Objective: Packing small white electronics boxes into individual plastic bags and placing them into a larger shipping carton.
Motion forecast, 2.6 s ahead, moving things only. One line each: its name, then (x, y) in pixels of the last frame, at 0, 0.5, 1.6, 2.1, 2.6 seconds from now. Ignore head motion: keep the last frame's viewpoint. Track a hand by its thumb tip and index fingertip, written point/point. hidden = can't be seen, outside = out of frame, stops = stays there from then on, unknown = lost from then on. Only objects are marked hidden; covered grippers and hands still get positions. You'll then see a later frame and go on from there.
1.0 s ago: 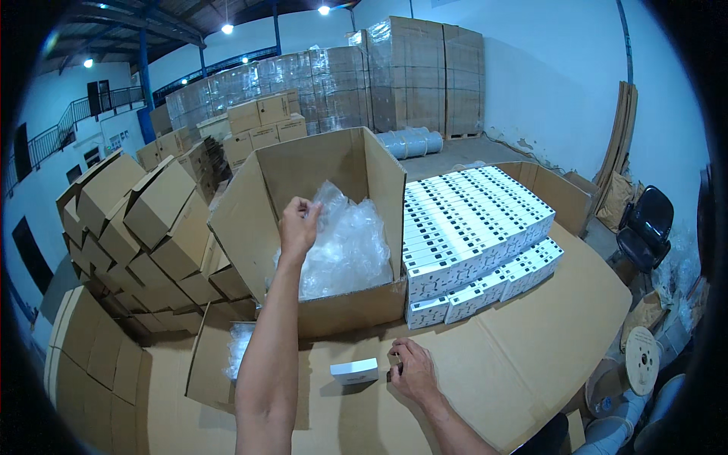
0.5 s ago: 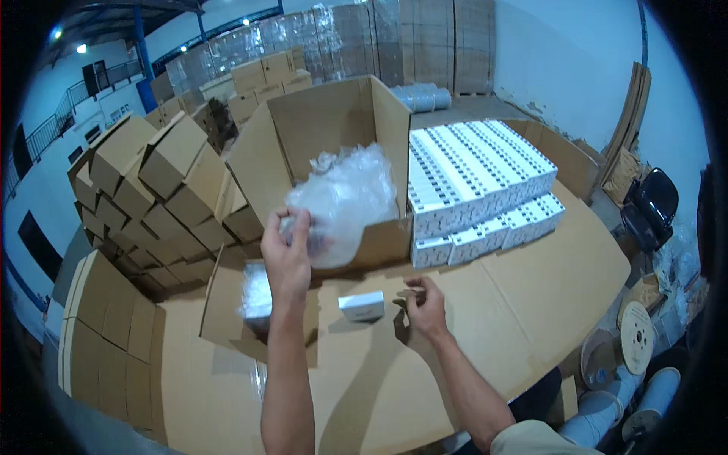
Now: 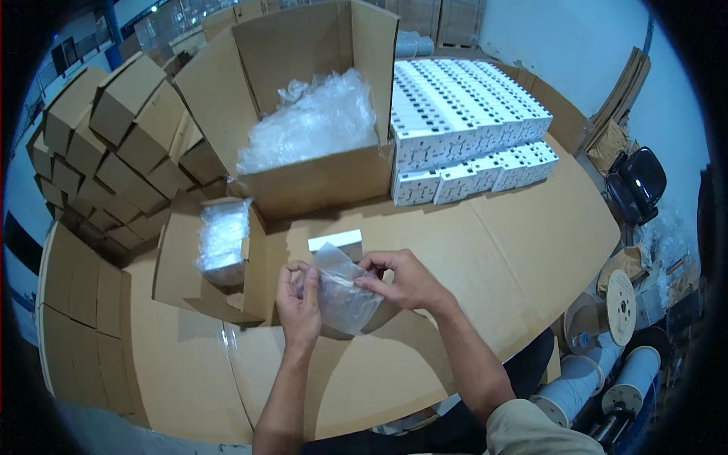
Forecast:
clear plastic bag: (341, 291) (350, 300) (351, 281) (356, 274) (346, 271)
left hand: (315, 272)/(313, 273) (312, 271)/(310, 270) (306, 270)/(309, 271) (330, 279)/(328, 289) (319, 272)/(325, 280)
right hand: (358, 285)/(357, 271) (391, 304)/(397, 300) (386, 241)/(383, 248) (396, 234)/(395, 241) (365, 250)/(371, 256)

